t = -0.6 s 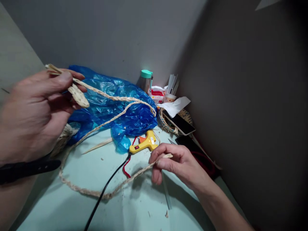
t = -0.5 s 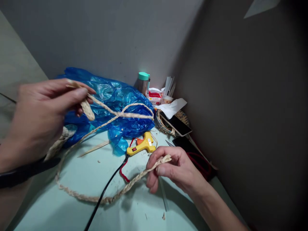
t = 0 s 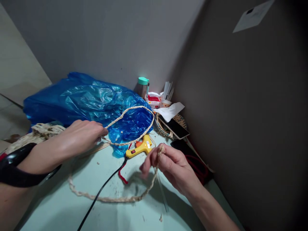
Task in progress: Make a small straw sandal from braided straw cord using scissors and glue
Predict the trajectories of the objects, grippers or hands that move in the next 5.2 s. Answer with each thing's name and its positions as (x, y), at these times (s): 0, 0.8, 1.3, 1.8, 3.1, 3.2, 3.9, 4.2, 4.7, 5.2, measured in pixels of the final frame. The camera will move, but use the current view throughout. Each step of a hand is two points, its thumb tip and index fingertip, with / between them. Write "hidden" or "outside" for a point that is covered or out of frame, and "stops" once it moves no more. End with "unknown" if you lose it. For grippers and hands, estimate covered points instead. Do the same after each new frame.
small coiled straw sole: (96, 121) (114, 146) (125, 147) (129, 151) (127, 129) (125, 128) (129, 129) (131, 130) (131, 131) (128, 127)
long braided straw cord: (91, 198) (65, 187) (82, 184) (87, 187) (89, 186) (89, 186) (89, 187) (90, 186) stops
left hand: (100, 129)/(106, 142) (122, 135)/(121, 132) (125, 142)/(132, 126) (129, 150)/(139, 126) (121, 116)/(121, 117) (120, 115)/(120, 116) (128, 122)/(126, 111) (125, 123)/(128, 111) (124, 123)/(128, 115) (120, 116)/(121, 115)
right hand: (157, 156)/(153, 169) (129, 154)/(126, 164) (134, 155)/(132, 161) (135, 156)/(132, 159) (144, 136)/(131, 131) (140, 139)/(129, 131) (148, 137)/(133, 127) (149, 139)/(132, 125) (151, 139)/(133, 125) (137, 139)/(130, 118)

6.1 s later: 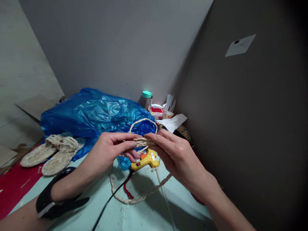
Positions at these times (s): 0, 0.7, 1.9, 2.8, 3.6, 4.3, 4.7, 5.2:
small coiled straw sole: (143, 142) (138, 150) (110, 116) (59, 87) (137, 127) (136, 121) (152, 151) (148, 123)
long braided straw cord: (116, 197) (118, 194) (107, 192) (103, 188) (103, 202) (115, 191) (128, 186) (129, 181)
yellow hot glue gun: (148, 159) (148, 159) (148, 159) (148, 157) (149, 158) (154, 171) (174, 159) (156, 176)
left hand: (141, 141)/(145, 138) (135, 140)/(136, 145) (104, 113)/(105, 115) (48, 90)/(47, 88) (134, 121)/(136, 124) (133, 115)/(134, 116) (150, 143)/(149, 139) (144, 118)/(144, 116)
right hand: (153, 145)/(144, 142) (150, 144)/(143, 141) (160, 154)/(158, 152) (138, 165)/(134, 162) (129, 164)/(134, 164) (155, 183)/(150, 183) (170, 172)/(167, 171) (166, 211)/(159, 212)

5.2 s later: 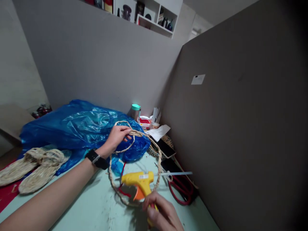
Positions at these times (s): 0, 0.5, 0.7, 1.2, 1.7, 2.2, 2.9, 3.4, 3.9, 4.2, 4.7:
small coiled straw sole: (136, 133) (117, 136) (118, 139) (121, 152) (127, 159) (135, 165) (140, 163) (139, 163) (136, 168) (136, 165) (140, 161)
long braided straw cord: (116, 191) (130, 137) (116, 189) (113, 184) (121, 170) (125, 176) (123, 173) (121, 135) stops
yellow hot glue gun: (141, 181) (110, 177) (154, 135) (166, 140) (163, 147) (156, 150) (153, 149) (155, 152) (154, 158) (153, 157) (155, 151)
left hand: (132, 129)/(132, 128) (114, 131)/(115, 129) (114, 134)/(117, 132) (120, 141)/(122, 142) (127, 145)/(129, 147) (133, 153)/(134, 156) (133, 148)/(134, 150) (138, 161)/(137, 160) (136, 164)/(134, 165) (137, 159)/(133, 164) (137, 156)/(138, 151)
right hand: (148, 207)/(143, 212) outside/(140, 150) (164, 166)/(174, 137) (161, 152)/(156, 154) (157, 156)/(152, 156) (144, 165)/(148, 160) (144, 161)/(146, 161) (141, 166)/(145, 161) (138, 171)/(141, 169) (138, 168)/(141, 167) (143, 162)/(146, 161)

